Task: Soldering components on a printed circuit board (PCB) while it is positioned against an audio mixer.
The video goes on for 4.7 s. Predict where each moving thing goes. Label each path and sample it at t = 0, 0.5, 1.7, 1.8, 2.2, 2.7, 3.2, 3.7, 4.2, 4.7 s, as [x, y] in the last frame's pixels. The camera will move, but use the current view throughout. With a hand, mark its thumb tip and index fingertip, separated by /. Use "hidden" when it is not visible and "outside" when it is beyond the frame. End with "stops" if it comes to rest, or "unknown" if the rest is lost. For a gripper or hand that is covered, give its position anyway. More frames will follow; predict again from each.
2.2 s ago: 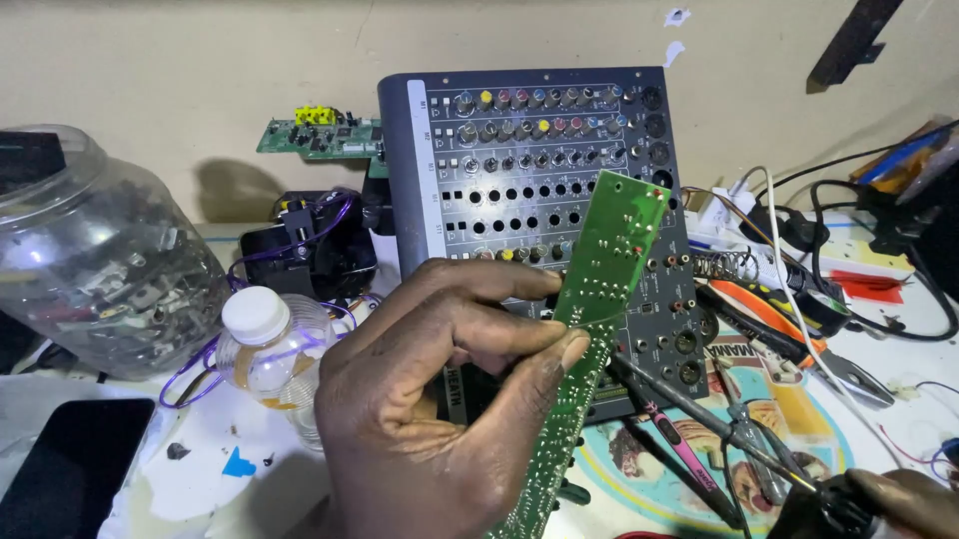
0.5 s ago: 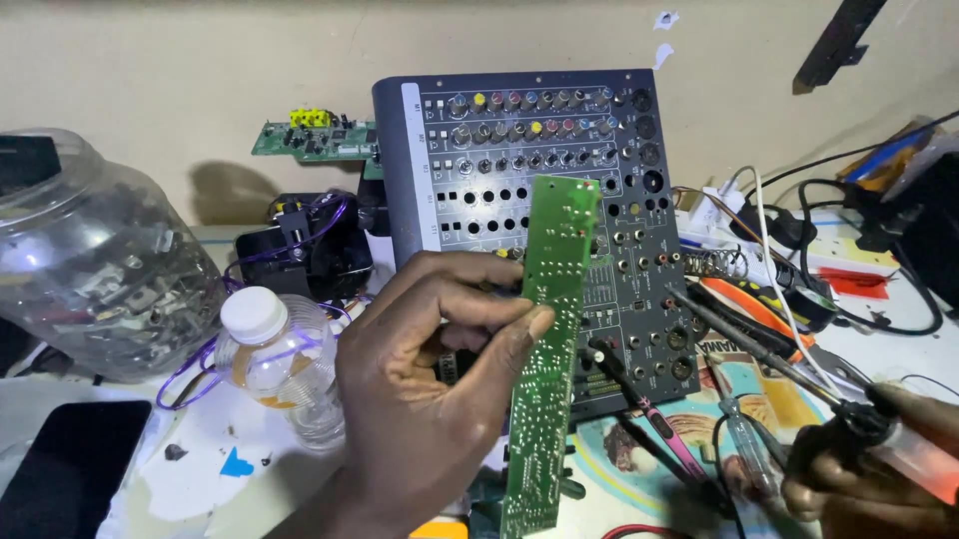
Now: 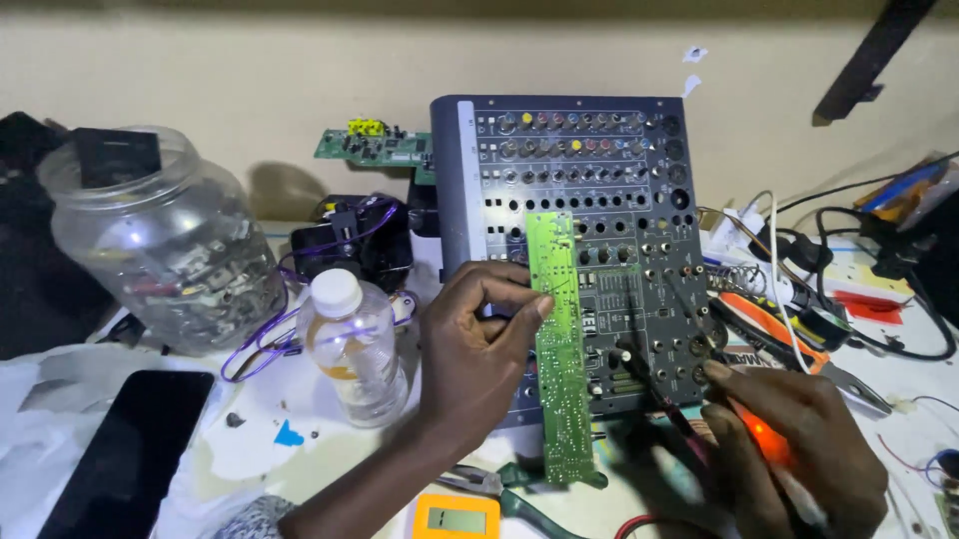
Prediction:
long green circuit board: [560, 347] [562, 313] [596, 289] stops
soldering iron with glowing handle: [734, 401] [606, 400] [685, 379] [684, 381] [713, 383] [737, 396] [780, 294] [768, 265] [804, 138] [794, 216]
thin solder wire: [550, 295] [547, 289] [592, 301] [588, 307] [602, 325] [670, 393] [609, 308] [615, 305] [607, 292] [593, 291]
left hand: [546, 298]/[534, 306] [540, 296]/[535, 299] [588, 311]/[584, 314] [583, 311]/[582, 318] [599, 323]/[594, 327] [668, 403]/[657, 397] [599, 316]/[587, 318] [607, 309]/[596, 317] [595, 301]/[588, 311] [590, 302]/[584, 309]
right hand: [723, 405]/[724, 367] [571, 482]/[578, 399] [606, 421]/[659, 354] [604, 423]/[661, 352] [667, 397]/[690, 355] [693, 422]/[713, 382] [785, 310]/[780, 270] [747, 268]/[760, 232] [815, 132]/[788, 121] [835, 190]/[813, 221]

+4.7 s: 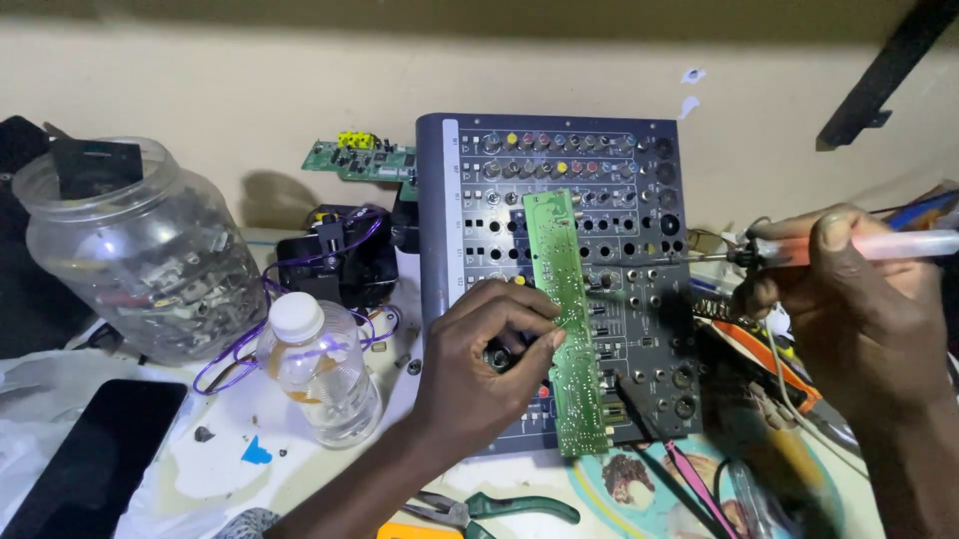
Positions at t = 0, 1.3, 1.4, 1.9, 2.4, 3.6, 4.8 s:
soldering iron with glowing handle: [779, 252] [760, 279] [759, 280] [757, 281] [761, 282] stops
right hand: [822, 227]/[798, 258] [782, 260]/[782, 284] [780, 261]/[781, 283] [776, 263]/[776, 281] [783, 263]/[781, 281] [789, 278]/[778, 283] [786, 270]/[785, 281]

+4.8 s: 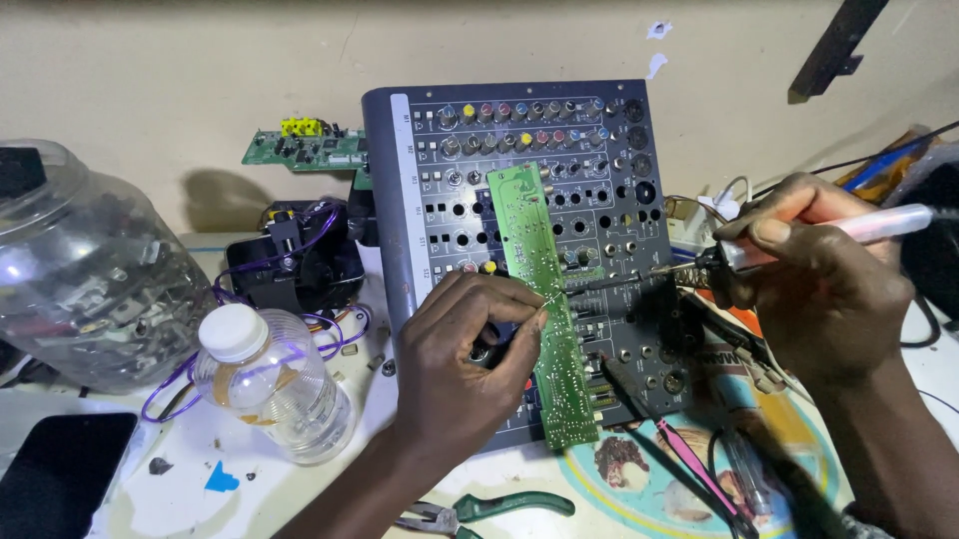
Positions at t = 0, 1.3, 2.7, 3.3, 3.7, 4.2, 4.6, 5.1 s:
right hand: [771, 230]/[770, 242] [772, 248]/[766, 253] [780, 255]/[756, 252] [779, 255]/[764, 256] [780, 228]/[769, 237] [760, 233]/[754, 248] stops

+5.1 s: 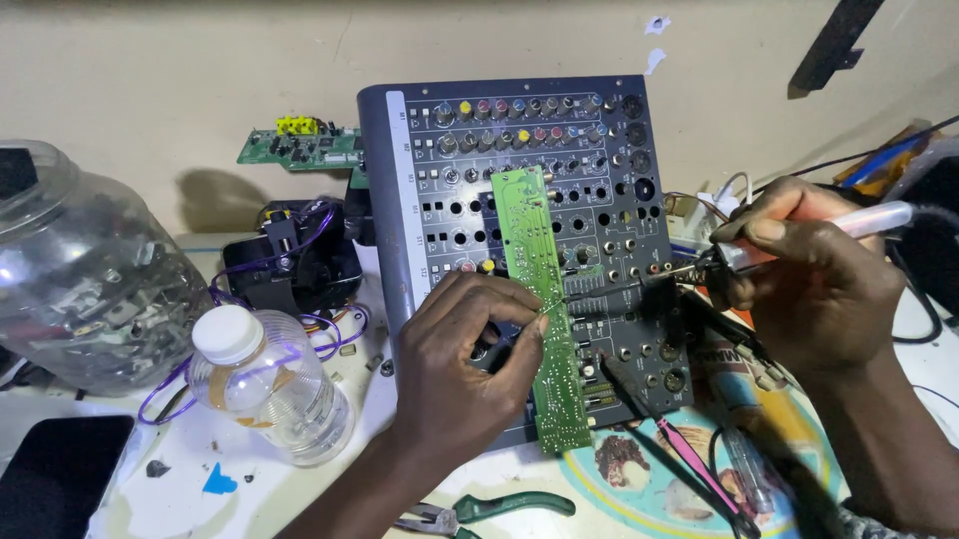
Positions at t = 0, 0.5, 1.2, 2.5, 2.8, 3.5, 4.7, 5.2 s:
soldering iron with glowing handle: [737, 255] [734, 254] [738, 255] [873, 183] [848, 216] [743, 262] [740, 263] [884, 219]
right hand: [761, 227]/[755, 246] [761, 230]/[754, 248] [762, 236]/[755, 245] [896, 190]/[904, 174] [895, 193]/[889, 183] [785, 253]/[763, 254] [773, 249]/[753, 253] [892, 193]/[893, 203]

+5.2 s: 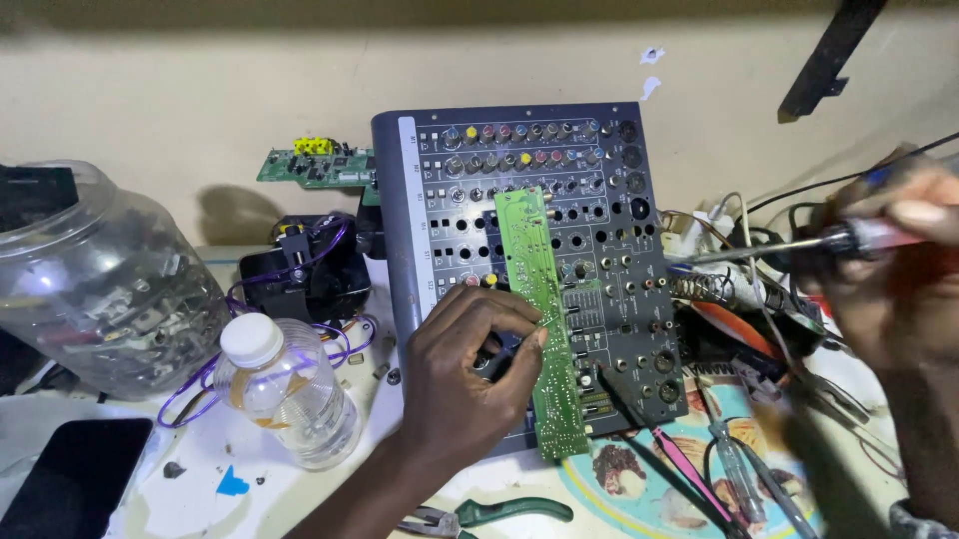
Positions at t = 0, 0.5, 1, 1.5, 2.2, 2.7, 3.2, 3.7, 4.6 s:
soldering iron with glowing handle: [860, 237] [914, 218] [805, 247] [731, 271] [723, 274] [722, 276] [724, 278] [725, 276] [731, 278]
right hand: [866, 212]/[869, 221] outside/[958, 197] [842, 220]/[835, 239] [751, 247]/[752, 266] [744, 255]/[743, 270] [742, 254]/[741, 268] [751, 268]/[743, 275] [749, 263]/[745, 272] [756, 257]/[753, 269]

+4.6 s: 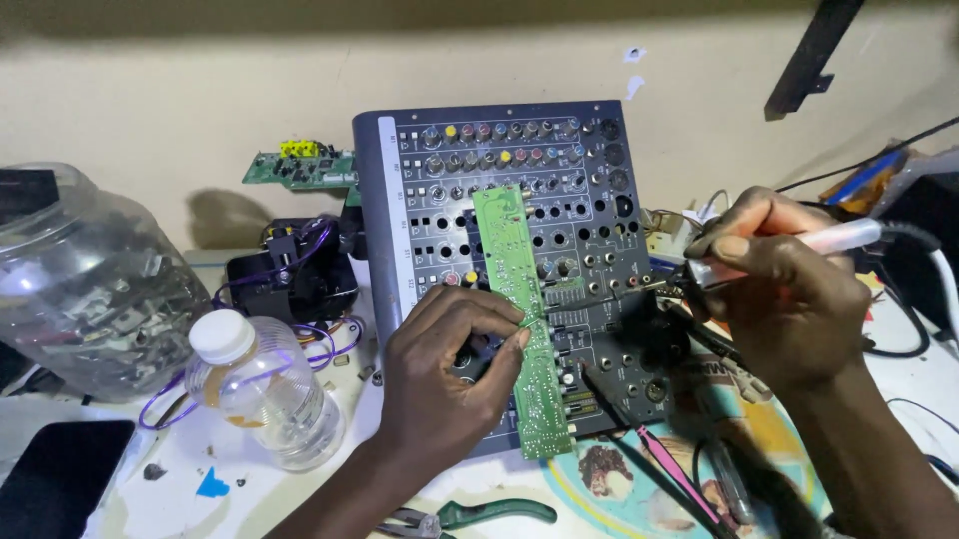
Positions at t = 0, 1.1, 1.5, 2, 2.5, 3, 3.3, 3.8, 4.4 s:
soldering iron with glowing handle: [712, 271] [706, 273] [707, 274] [709, 275] [954, 140] [647, 271] [631, 272] [763, 236] [723, 287]
thin solder wire: [529, 323] [528, 324] [529, 324] [529, 325] [528, 318] [575, 337] [561, 316] [529, 336] [530, 334]
left hand: [525, 333]/[518, 339] [523, 332]/[517, 340] [524, 333]/[519, 340] [523, 333]/[518, 339] [523, 332]/[513, 330] [567, 347]/[560, 345] [556, 335]/[548, 340] [523, 348]/[511, 355] [520, 345]/[515, 352]
right hand: [736, 248]/[734, 261] [727, 254]/[725, 267] [729, 258]/[726, 268] [730, 260]/[725, 271] [880, 166]/[812, 172] [586, 321]/[574, 265] [571, 323]/[570, 272] [782, 220]/[788, 229] [721, 268]/[738, 282]

